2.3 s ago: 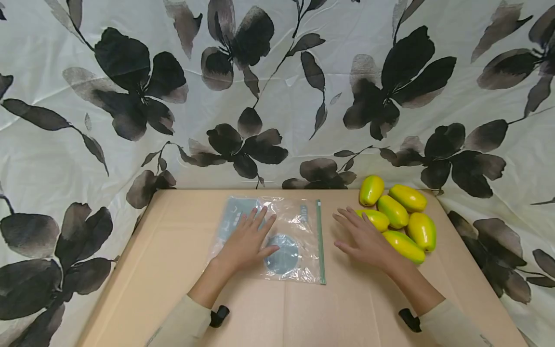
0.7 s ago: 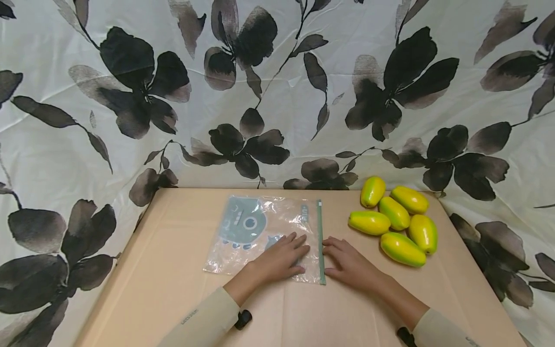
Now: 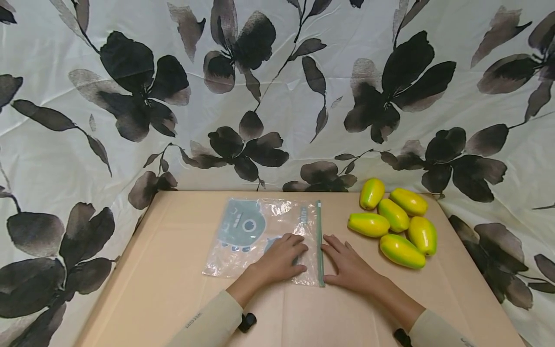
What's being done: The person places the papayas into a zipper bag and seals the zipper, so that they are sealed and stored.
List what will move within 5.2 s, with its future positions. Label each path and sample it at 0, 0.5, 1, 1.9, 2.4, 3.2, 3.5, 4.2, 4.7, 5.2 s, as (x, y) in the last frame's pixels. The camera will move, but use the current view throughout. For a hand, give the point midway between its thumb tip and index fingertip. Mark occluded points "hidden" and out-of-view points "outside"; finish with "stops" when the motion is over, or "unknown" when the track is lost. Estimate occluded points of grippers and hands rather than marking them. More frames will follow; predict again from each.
left hand: (306, 259) (310, 253) (313, 251) (311, 251) (309, 244) (310, 244) (310, 244) (309, 245) (310, 248) (312, 252)

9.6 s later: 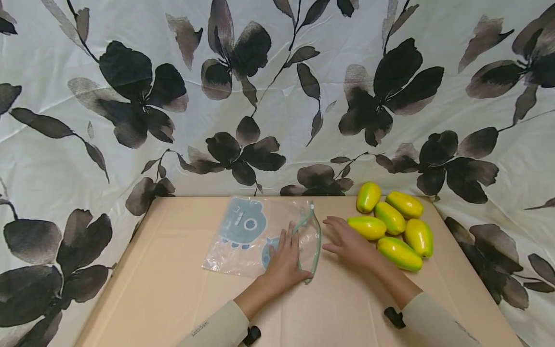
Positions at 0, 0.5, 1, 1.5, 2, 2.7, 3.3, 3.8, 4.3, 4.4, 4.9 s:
yellow-green papaya: (400, 254) (400, 254) (400, 254) (400, 254) (394, 254) (392, 254) (376, 243) (350, 232) (325, 227) (322, 227) (315, 226)
right hand: (322, 235) (353, 236) (384, 247) (391, 252) (389, 253) (386, 253) (372, 242) (349, 232) (323, 227) (320, 226) (313, 225)

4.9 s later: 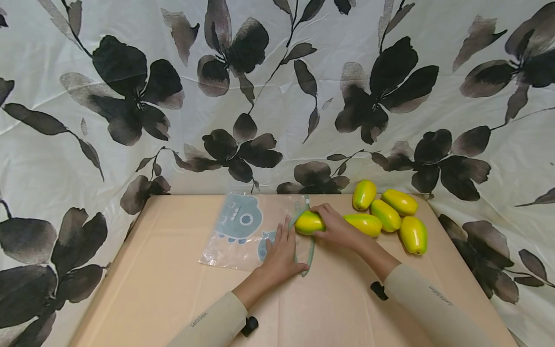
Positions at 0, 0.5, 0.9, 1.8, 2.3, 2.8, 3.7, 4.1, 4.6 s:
yellow-green papaya: (312, 224) (305, 221) (296, 216) (280, 212) stops
right hand: (310, 223) (307, 221) (308, 221) (304, 215) (323, 212) (355, 218) (361, 230) (359, 232) (355, 230)

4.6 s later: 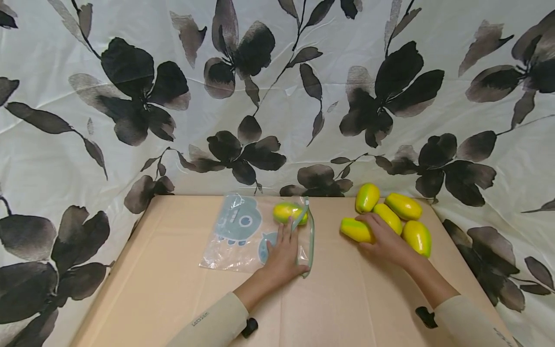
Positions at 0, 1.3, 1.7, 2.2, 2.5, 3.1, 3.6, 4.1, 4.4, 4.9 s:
yellow-green papaya: (358, 230) (321, 230) (316, 231) (312, 231) (306, 231) (297, 229) stops
right hand: (358, 233) (322, 231) (320, 230) (315, 231) (314, 229) (308, 226) (311, 225) (332, 224) (357, 224) (400, 224)

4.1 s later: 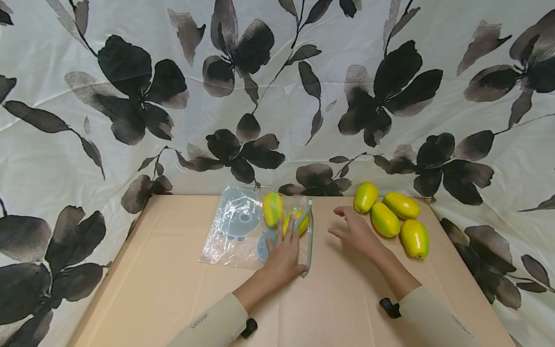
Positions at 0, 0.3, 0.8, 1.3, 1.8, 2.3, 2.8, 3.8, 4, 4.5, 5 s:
yellow-green papaya: (415, 238) (415, 238) (415, 238) (412, 238) (413, 237) (418, 233) (405, 223) (340, 232) (332, 233) (321, 233) (313, 231)
right hand: (331, 221) (355, 221) (397, 220) (417, 232) (417, 236) (422, 230) (407, 220) (343, 233) (335, 234) (325, 234) (316, 233)

